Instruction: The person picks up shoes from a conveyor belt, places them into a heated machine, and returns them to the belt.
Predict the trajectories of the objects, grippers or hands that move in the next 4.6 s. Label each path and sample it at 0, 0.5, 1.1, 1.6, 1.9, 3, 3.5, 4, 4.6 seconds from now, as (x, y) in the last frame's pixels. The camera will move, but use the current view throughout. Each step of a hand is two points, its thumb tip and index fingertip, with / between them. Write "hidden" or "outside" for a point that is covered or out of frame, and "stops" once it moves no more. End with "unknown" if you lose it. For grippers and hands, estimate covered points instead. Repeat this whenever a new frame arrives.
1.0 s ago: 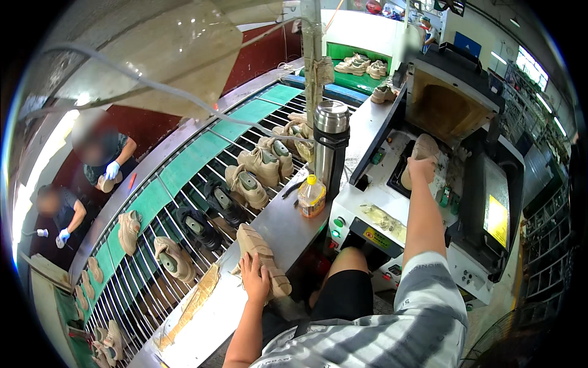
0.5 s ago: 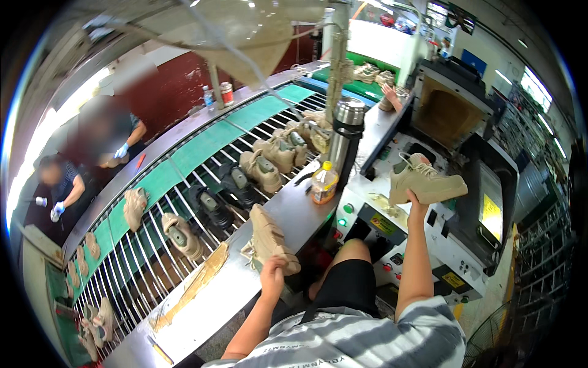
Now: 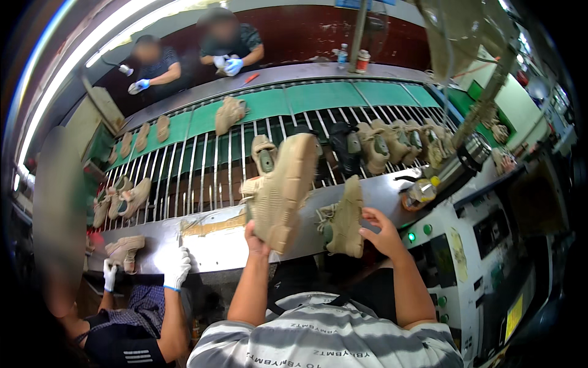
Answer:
beige sneaker: (280, 193) (229, 169) (241, 170) stops
beige sneaker: (345, 219) (343, 220) (378, 240) (505, 234) (499, 230) (495, 229) hidden hidden hidden
beige sneaker: hidden hidden hidden (517, 293) (517, 293) (513, 304) (515, 299) (502, 315) (237, 210)
left hand: (250, 220)/(264, 208) (229, 180)/(220, 179) (230, 189)/(222, 195) (307, 226)/(305, 225) (306, 227)/(304, 226) (368, 250)/(369, 250) (316, 263)/(317, 265) (346, 281)/(350, 275) (216, 239)/(227, 225)
right hand: (360, 232)/(366, 209) (351, 237)/(364, 217) (398, 257)/(384, 240) (508, 241)/(519, 236) (498, 225)/(510, 228) (516, 313)/(523, 314) (511, 299)/(519, 308) (491, 314)/(496, 320) (332, 272)/(328, 254)

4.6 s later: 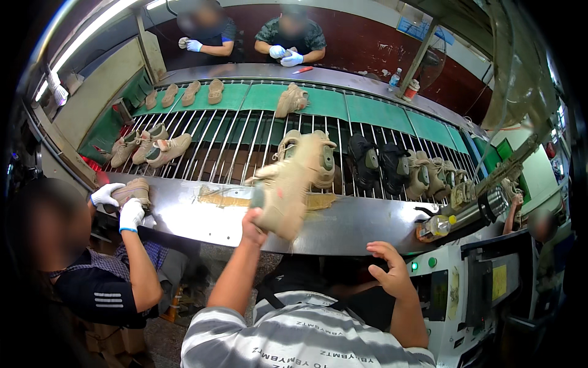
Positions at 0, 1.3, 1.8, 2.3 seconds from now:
beige sneaker: (289, 189) hidden (265, 153) (265, 153)
beige sneaker: (287, 102) (290, 99) (290, 105) (312, 217)
beige sneaker: (299, 98) (302, 98) (302, 97) (357, 206)
left hand: (256, 210)/(268, 200) (288, 114)/(270, 104) (286, 102)/(280, 108) (290, 207)/(307, 204)
right hand: (370, 268)/(370, 251) (353, 236)/(357, 241) (350, 233)/(354, 238) (381, 219)/(377, 207)

